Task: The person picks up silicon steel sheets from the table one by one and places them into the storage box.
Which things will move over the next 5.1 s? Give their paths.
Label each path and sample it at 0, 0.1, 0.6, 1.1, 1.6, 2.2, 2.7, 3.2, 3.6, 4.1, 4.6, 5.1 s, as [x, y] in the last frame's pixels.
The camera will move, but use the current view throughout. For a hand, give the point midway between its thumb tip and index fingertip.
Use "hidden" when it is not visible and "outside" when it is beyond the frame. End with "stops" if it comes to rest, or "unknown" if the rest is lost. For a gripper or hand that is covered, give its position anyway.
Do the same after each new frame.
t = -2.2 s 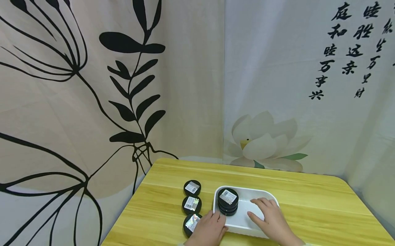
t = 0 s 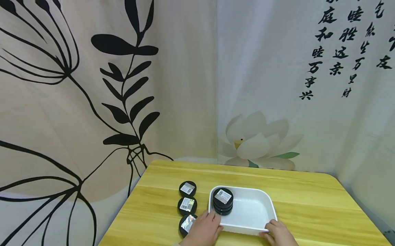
black round disc with label: [189, 225] [189, 225] [189, 225] [189, 225] [189, 225] [189, 225] [189, 225] [189, 225] [189, 225] [192, 224] [192, 224] [195, 219]
left hand: [216, 224] [216, 225] [217, 224] [205, 215] [189, 217] [190, 218] [190, 221] [189, 224] [189, 223] [191, 224] [192, 225] [193, 219]

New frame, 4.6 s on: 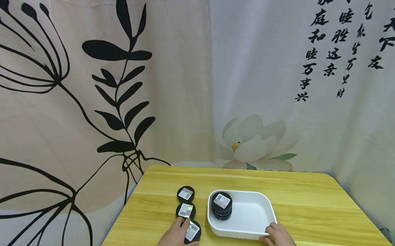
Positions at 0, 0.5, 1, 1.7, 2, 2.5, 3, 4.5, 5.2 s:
black round disc with label: [191, 231] [194, 226] [196, 223] [199, 219] [202, 218] [206, 216] [211, 214] [226, 209] [234, 205]
left hand: [191, 231] [192, 225] [195, 222] [198, 218] [200, 217] [205, 215] [210, 212] [226, 207] [233, 204]

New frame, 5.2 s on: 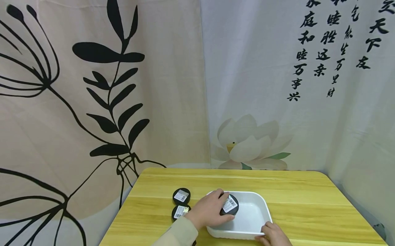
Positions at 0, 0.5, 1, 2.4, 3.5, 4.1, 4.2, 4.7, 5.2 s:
black round disc with label: [229, 205] [232, 203] [235, 201] [241, 205] [241, 207] [240, 209] stops
left hand: [228, 204] [231, 203] [234, 200] [240, 205] [240, 207] [239, 209] stops

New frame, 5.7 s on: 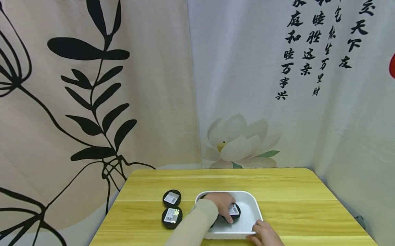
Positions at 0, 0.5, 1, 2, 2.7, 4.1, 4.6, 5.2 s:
left hand: [230, 213] [229, 215] [228, 215] [232, 210] [226, 199] [205, 200] [200, 203] [189, 205]

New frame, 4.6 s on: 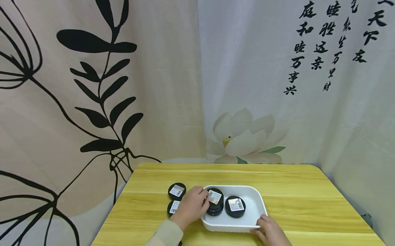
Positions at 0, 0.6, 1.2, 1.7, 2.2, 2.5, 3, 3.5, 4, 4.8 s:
black round disc with label: [175, 208] [175, 208] [175, 208] [175, 208] [178, 208] [178, 208] [178, 208] [179, 208] [181, 205] [185, 200]
left hand: [205, 197] [194, 199] [184, 202] [180, 203] [177, 205] [176, 206] [176, 209] [176, 208] [178, 206] [181, 200]

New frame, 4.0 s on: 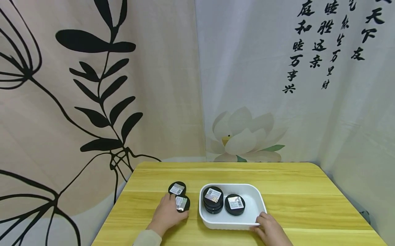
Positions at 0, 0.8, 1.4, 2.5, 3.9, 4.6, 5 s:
black round disc with label: [181, 204] [185, 199] [189, 196] [201, 192] [213, 192] [220, 192] [222, 191]
left hand: [178, 204] [181, 199] [186, 195] [198, 191] [209, 192] [217, 191] [218, 191]

